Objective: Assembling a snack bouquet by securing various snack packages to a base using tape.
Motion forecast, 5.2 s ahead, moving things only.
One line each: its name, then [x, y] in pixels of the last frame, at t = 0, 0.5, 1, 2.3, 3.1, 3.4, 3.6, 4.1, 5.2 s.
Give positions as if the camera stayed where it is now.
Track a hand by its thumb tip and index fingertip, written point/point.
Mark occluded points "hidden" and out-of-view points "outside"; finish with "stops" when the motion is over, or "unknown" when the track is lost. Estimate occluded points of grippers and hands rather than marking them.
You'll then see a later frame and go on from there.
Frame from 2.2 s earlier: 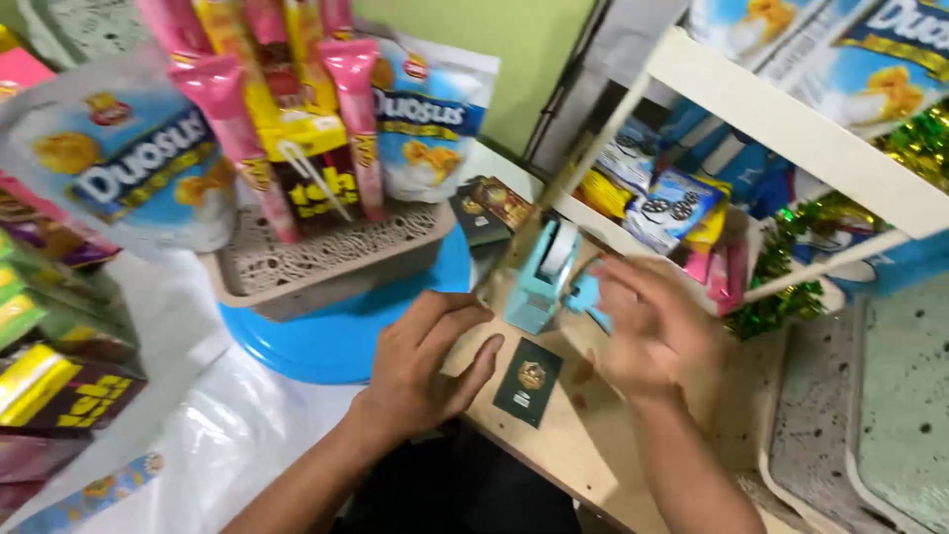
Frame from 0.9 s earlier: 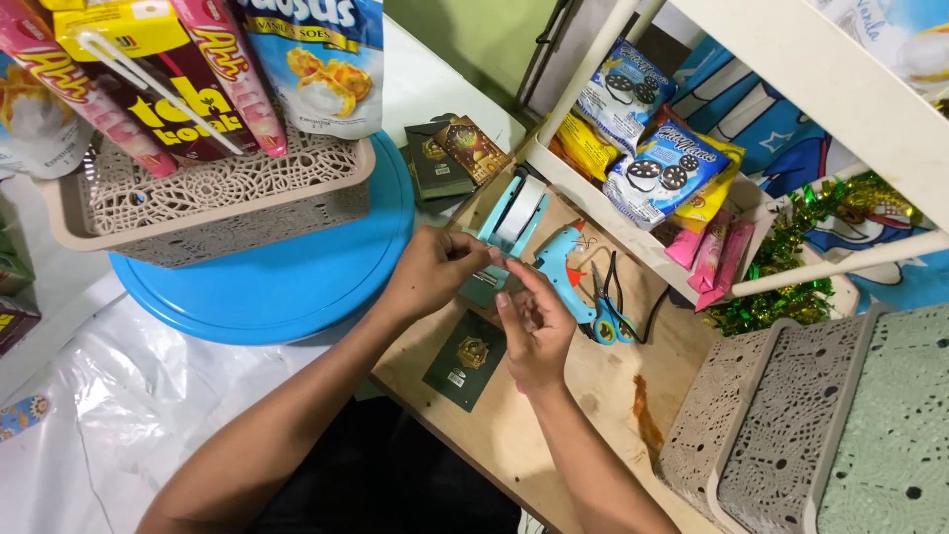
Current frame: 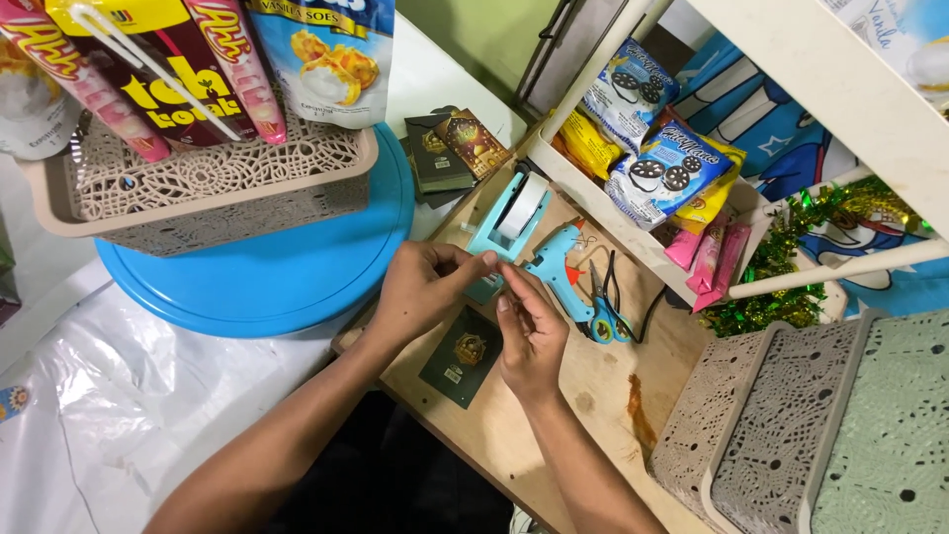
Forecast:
small piece of clear tape: [498, 263] [496, 265] [492, 269] [484, 276] [485, 280] [480, 283] [472, 280] [454, 307] [158, 68]
left hand: [492, 252]/[489, 278] [499, 256]/[493, 273] [485, 272]/[483, 284] [487, 280]/[481, 291] [480, 284]/[475, 289] [475, 288]/[469, 292] [460, 288]/[469, 291] [412, 327]/[441, 310] [112, 92]/[113, 60]
right hand: [502, 298]/[502, 264] [492, 296]/[507, 261] [496, 281]/[498, 260] [498, 284]/[483, 278] [497, 284]/[491, 266] [491, 284]/[487, 265] [490, 282]/[486, 266] [464, 321]/[480, 280] [204, 70]/[220, 40]

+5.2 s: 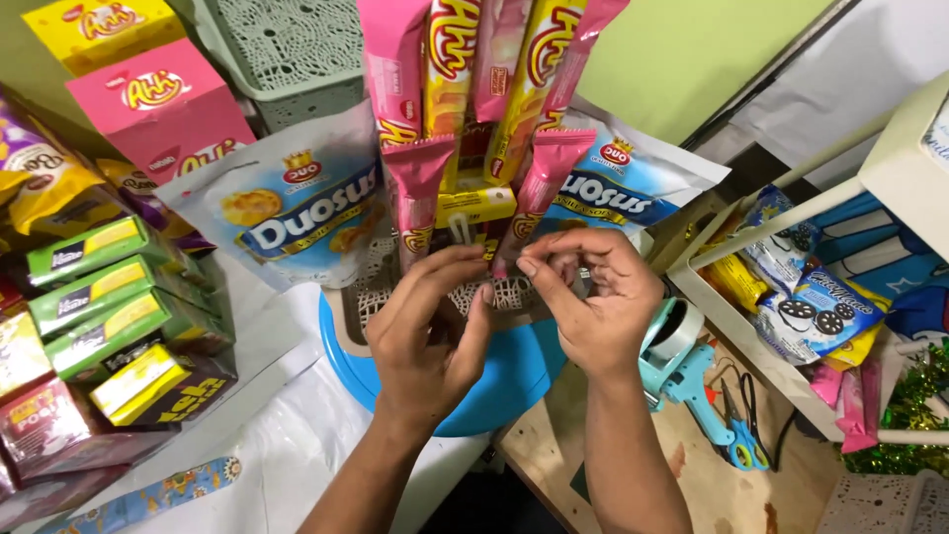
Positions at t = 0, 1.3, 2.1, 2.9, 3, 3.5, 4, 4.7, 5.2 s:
pink Ahh wafer stick packet: [535, 199] [535, 199] [545, 183] [542, 220] [547, 220] [518, 210] [561, 229] [551, 244] [536, 237]
small piece of clear tape: [504, 261] [519, 250] [524, 251] [517, 277] [518, 278] [520, 294] [522, 313] hidden hidden
left hand: [482, 284]/[492, 264] [507, 284]/[518, 265] [510, 285]/[517, 265] [520, 283]/[508, 251] [522, 286]/[510, 253] [510, 281]/[493, 258] [511, 305]/[507, 269] [518, 317]/[521, 311] [478, 323]/[487, 315]
right hand: [520, 254]/[545, 238] [521, 232]/[545, 259] [532, 231]/[556, 257] [526, 279]/[557, 278] [529, 283]/[560, 279] [529, 328]/[565, 326] [537, 313]/[574, 322] [535, 323]/[568, 332] [530, 335]/[569, 337]

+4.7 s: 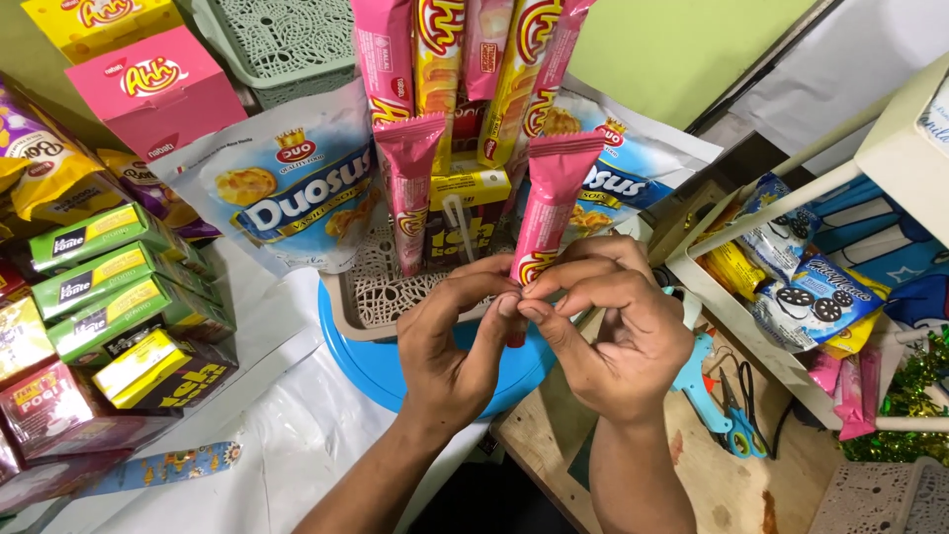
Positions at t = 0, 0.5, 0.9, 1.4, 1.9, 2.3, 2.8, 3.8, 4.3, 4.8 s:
pink Ahh wafer stick packet: [544, 225] [529, 219] [606, 312] [562, 279] [567, 267] [569, 261] [567, 258] [569, 240] [565, 232] [568, 230]
left hand: [511, 297]/[514, 292] [471, 303]/[480, 296] [466, 322]/[471, 321] [323, 259]/[333, 258] [332, 256]/[345, 258] [333, 250]/[344, 243] [334, 250]/[346, 244] [504, 306]/[506, 307] [520, 309]/[523, 302] [523, 307]/[524, 297]
right hand: [527, 302]/[560, 310] [522, 313]/[560, 315] [522, 333]/[542, 299] [512, 275]/[547, 251] [523, 271]/[548, 246] [517, 268]/[545, 238] [521, 267]/[543, 236] [567, 297]/[535, 270] [559, 289]/[531, 259] [561, 293]/[537, 234]

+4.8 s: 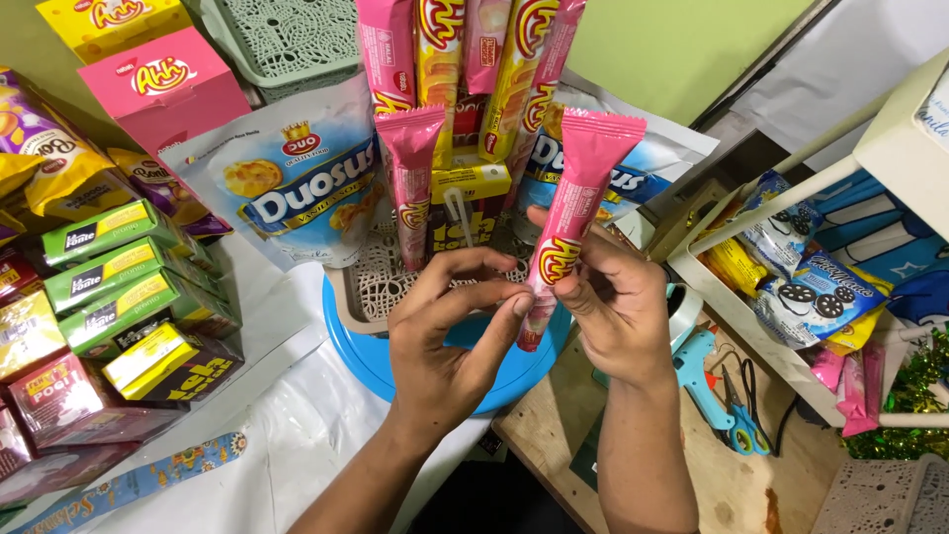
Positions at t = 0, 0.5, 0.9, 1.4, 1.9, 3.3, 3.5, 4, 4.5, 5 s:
pink Ahh wafer stick packet: [568, 223] [568, 226] [562, 191] [536, 178] [533, 178] [522, 169] stops
left hand: [523, 297]/[525, 288] [518, 296]/[524, 287] [520, 276]/[514, 242] [520, 269]/[496, 221] [517, 267]/[494, 221] [515, 266]/[495, 227] [515, 265]/[495, 226] [516, 265]/[499, 232] [518, 266]/[509, 240] [505, 264]/[497, 243]
right hand: [561, 283]/[538, 227] [537, 295]/[535, 241] [529, 246]/[573, 189] [517, 220]/[542, 188] [513, 220]/[540, 188] [509, 218]/[518, 216] [507, 222]/[516, 221] [507, 222]/[514, 219] [510, 227]/[516, 221] [514, 231]/[516, 219]

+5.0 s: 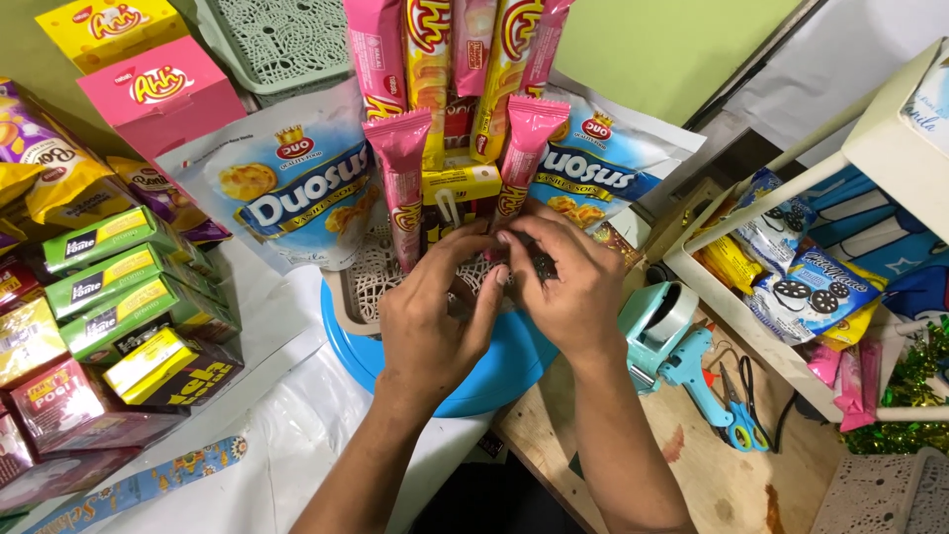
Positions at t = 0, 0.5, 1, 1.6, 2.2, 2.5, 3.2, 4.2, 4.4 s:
left hand: [500, 263]/[491, 243] [501, 267]/[489, 247] [418, 256]/[406, 251] [395, 249]/[383, 242] [388, 258]/[383, 248] [519, 342]/[505, 328] [639, 361]/[635, 355] [654, 353]/[650, 356] [642, 345]/[634, 354]
right hand: [508, 231]/[510, 219] [505, 236]/[513, 223] [500, 248]/[509, 240] [502, 251]/[509, 245] [553, 266]/[542, 259] [748, 355]/[765, 349] [648, 395]/[661, 370] [653, 398]/[658, 371] [657, 398]/[660, 369]

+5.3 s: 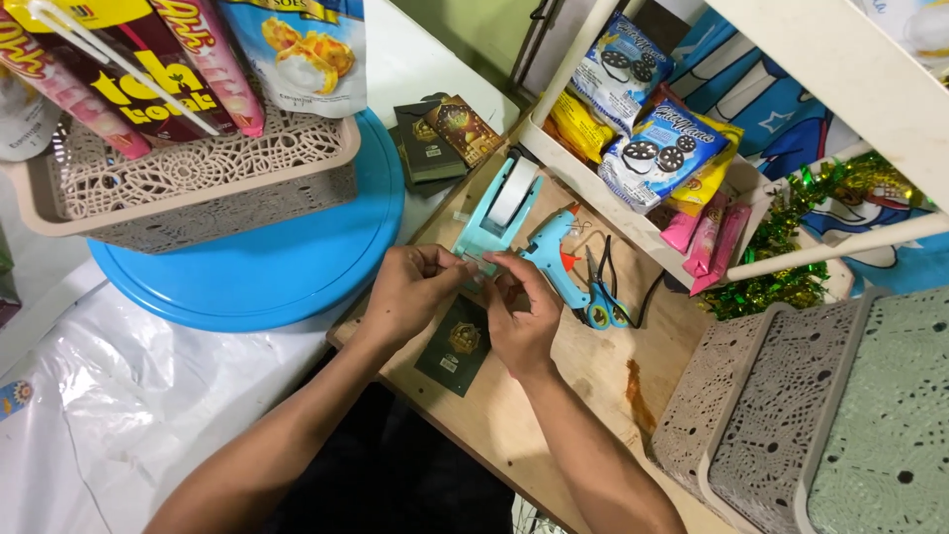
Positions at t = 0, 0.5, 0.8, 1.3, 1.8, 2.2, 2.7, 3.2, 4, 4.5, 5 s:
small piece of clear tape: [480, 264] [474, 271] [475, 274] [458, 286] [328, 239] [180, 127] [175, 126] [190, 122] [184, 119] hidden hidden
left hand: [474, 264]/[474, 276] [468, 275]/[467, 280] [473, 277]/[467, 279] [441, 299]/[437, 294] [293, 252]/[304, 239] [167, 168]/[171, 133] [154, 165]/[159, 134] [169, 173]/[181, 138] [183, 192]/[195, 164] [180, 191]/[190, 128] [183, 191]/[203, 161]
right hand: [487, 274]/[493, 254] [487, 273]/[480, 259] [483, 272]/[478, 258] [471, 275]/[476, 263] [351, 244]/[369, 202] [202, 124]/[224, 91] [194, 117]/[225, 122] [204, 118]/[230, 129] [178, 119]/[206, 133] [199, 120]/[200, 118] [214, 125]/[194, 110]

